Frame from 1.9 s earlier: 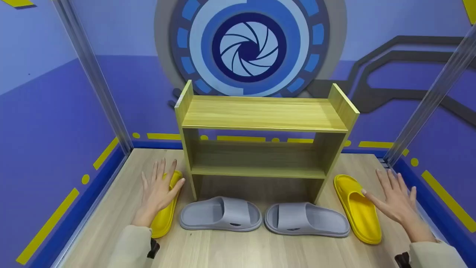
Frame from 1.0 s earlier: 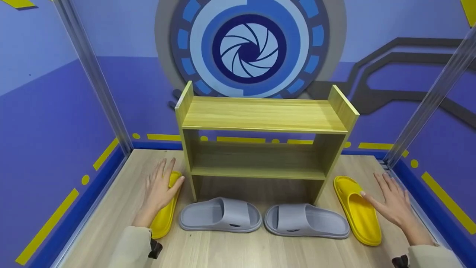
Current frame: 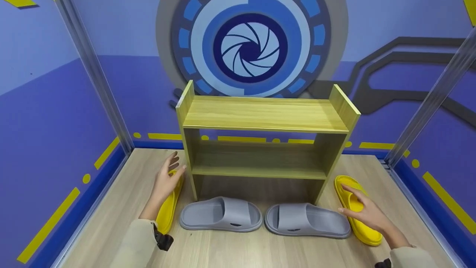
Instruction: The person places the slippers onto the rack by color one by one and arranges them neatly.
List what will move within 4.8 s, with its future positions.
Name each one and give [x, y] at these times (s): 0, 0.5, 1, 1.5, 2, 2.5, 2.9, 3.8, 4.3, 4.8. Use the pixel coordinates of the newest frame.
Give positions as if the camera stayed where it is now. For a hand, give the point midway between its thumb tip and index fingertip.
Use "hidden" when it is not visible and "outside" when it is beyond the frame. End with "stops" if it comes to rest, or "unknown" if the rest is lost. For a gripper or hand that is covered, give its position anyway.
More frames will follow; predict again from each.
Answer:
gray slipper: [308, 221] [308, 221] [308, 221] [308, 221] [308, 221] [308, 221] [307, 221] [310, 222] [311, 218] [312, 211]
left hand: [185, 162] [188, 158] [190, 152] [193, 149] [194, 146] [193, 144] [193, 144] [194, 148] stops
right hand: [343, 198] [327, 207] [319, 212] [315, 217] [312, 219] [309, 220] [309, 221] [312, 219] [312, 215] [314, 207]

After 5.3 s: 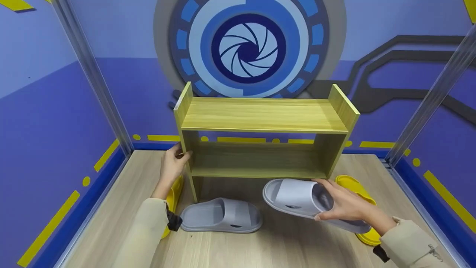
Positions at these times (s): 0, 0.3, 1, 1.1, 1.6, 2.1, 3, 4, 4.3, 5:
gray slipper: [315, 203] [315, 201] [319, 183] [320, 180] [321, 163] [319, 137] [312, 121] [302, 122] [297, 118] [290, 113]
right hand: [317, 200] [316, 197] [320, 180] [321, 178] [325, 162] [323, 134] [316, 115] [305, 112] [299, 108] [291, 102]

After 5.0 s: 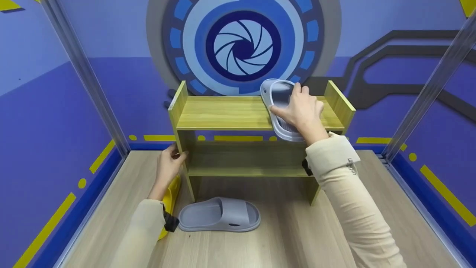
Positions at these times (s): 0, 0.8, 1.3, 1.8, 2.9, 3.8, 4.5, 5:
left hand: [190, 151] [190, 151] [190, 151] [190, 151] [190, 151] [190, 151] [196, 162] [223, 195]
right hand: [286, 99] [285, 96] [296, 84] [324, 86] [339, 141] [331, 156] stops

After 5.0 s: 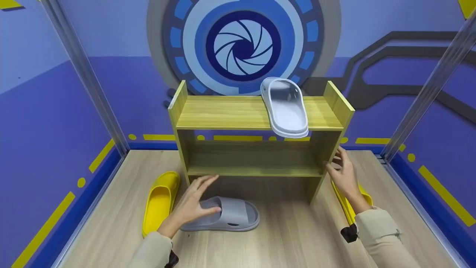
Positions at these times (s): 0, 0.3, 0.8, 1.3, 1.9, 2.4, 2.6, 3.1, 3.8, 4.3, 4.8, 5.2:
gray slipper: [219, 215] [219, 215] [219, 215] [219, 215] [218, 216] [219, 219] [219, 219] [225, 214] [231, 203] [232, 189] [231, 176] [229, 167]
left hand: [222, 195] [224, 207] [220, 213] [215, 214] [213, 217] [213, 219] [214, 219] [221, 215] [226, 204] [224, 190] [221, 178] [218, 168]

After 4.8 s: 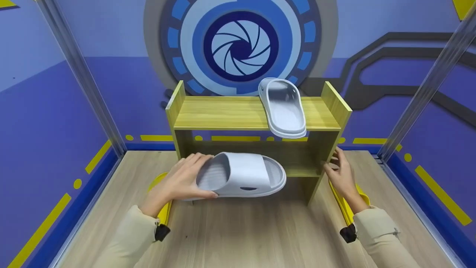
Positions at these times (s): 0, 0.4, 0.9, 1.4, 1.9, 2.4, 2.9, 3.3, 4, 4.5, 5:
gray slipper: [229, 177] [227, 168] [223, 155] [218, 142] [212, 131] [215, 123] [217, 121] [220, 117] stops
left hand: [219, 178] [216, 169] [211, 156] [206, 145] [201, 136] [206, 129] [209, 127] [213, 122] [215, 118] [208, 128] [214, 132]

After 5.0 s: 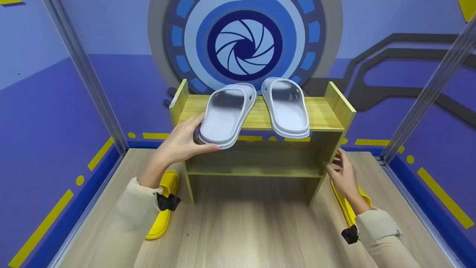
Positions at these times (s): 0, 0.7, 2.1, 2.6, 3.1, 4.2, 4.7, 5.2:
gray slipper: [227, 115] [238, 110] stops
left hand: [218, 131] [238, 126] [228, 115] [186, 115] [159, 128] [150, 164] [149, 178] [154, 190]

